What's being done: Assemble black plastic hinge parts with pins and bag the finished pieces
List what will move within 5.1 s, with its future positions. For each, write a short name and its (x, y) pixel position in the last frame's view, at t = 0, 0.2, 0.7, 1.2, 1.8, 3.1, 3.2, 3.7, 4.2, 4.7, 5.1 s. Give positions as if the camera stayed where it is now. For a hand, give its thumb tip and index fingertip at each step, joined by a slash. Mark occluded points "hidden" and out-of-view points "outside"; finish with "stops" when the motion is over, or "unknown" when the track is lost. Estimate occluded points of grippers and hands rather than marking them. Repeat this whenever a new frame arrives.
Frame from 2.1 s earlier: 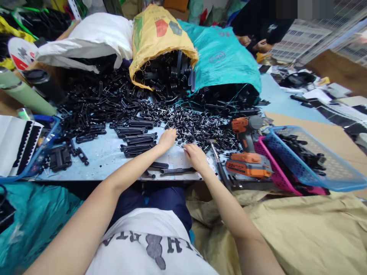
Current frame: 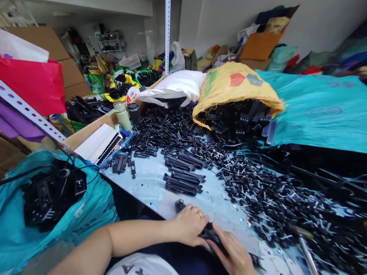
orange cordless drill: outside outside outside outside outside outside outside outside outside outside (234, 166)
bunch of black plastic hinges: (183, 173) (183, 173) (183, 173) (183, 173) (183, 173) (183, 173) (183, 173) (183, 173) (183, 177) (179, 180) (181, 179)
black plastic hinge assembly: (202, 226) (204, 229) (193, 218) (190, 215) (192, 213) outside outside (176, 196) (173, 200) stops
left hand: (210, 248)/(207, 222) (209, 248)/(206, 223) (193, 233)/(189, 228) (182, 221)/(177, 223) (180, 219)/(175, 223) (197, 251)/(187, 247) outside (190, 215)/(186, 193) (208, 182)/(196, 166) (201, 181)/(195, 164) (212, 189)/(202, 168)
right hand: (215, 242)/(213, 226) (215, 242)/(210, 226) (203, 231)/(198, 218) (180, 213)/(175, 200) (179, 215)/(175, 205) outside outside (284, 242)/(290, 238) outside (343, 234)/outside (230, 169)/(231, 164)

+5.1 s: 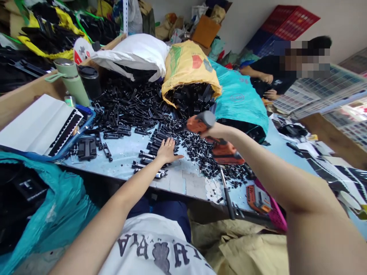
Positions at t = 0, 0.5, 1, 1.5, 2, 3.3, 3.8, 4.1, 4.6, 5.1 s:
orange cordless drill: (212, 136) (180, 119) (178, 126) (175, 138) (166, 147) (205, 136) (210, 140) (207, 142) (205, 152) (195, 160)
bunch of black plastic hinges: (157, 153) (156, 153) (155, 154) (152, 159) (148, 162) (161, 153) (161, 153) (161, 154) (158, 152) (156, 155)
right hand: (200, 139)/(201, 135) (171, 127)/(176, 125) (171, 135)/(171, 134) (170, 146)/(171, 145) (163, 154)/(165, 154) (194, 140)/(196, 139) (195, 145)/(197, 144) (194, 149)/(195, 147) (196, 157)/(196, 158) (188, 166)/(187, 165)

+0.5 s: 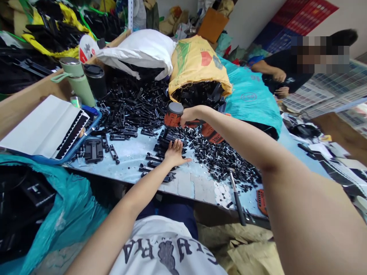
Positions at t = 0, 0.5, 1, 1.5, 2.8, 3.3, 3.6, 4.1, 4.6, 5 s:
orange cordless drill: (192, 122) (191, 131) (188, 144) (179, 155) (220, 141) (225, 145) (221, 148) (220, 159) (209, 167) (208, 178)
bunch of black plastic hinges: (163, 157) (162, 157) (159, 163) (155, 166) (168, 156) (169, 156) (168, 157) (166, 155) stops
right hand: (179, 129)/(185, 128) (180, 138)/(181, 137) (181, 150)/(181, 149) (173, 160)/(175, 159) (204, 143)/(207, 142) (206, 149)/(208, 148) (205, 153)/(206, 151) (208, 163)/(207, 163) (200, 172)/(198, 170) (199, 183)/(197, 181)

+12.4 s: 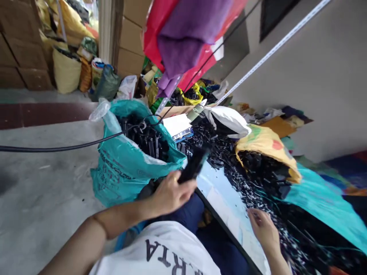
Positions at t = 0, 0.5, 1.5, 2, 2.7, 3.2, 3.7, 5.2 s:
short black link with pin: hidden hidden hidden hidden (229, 169) (219, 192) stops
right hand: (248, 212)/(250, 212) (249, 213)/(246, 213) (230, 224)/(229, 221) (233, 226)/(236, 219) (236, 226)/(239, 219) (235, 226)/(235, 219) (235, 227)/(233, 221) (247, 200)/(241, 204)

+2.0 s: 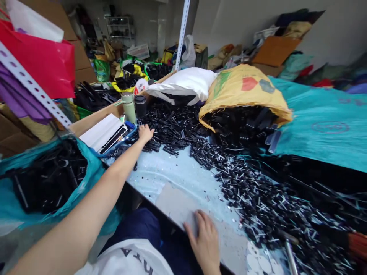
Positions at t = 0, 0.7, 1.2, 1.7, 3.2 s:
short black link with pin: hidden (183, 150) (177, 184) stops
left hand: (153, 130)/(146, 127) (178, 152)/(175, 150) (127, 161)/(125, 153) (80, 137)/(77, 133) (190, 185)/(188, 183)
right hand: (186, 226)/(194, 214) (187, 226)/(196, 213) (188, 226)/(194, 214) (188, 227)/(194, 215) (190, 189)/(185, 197)

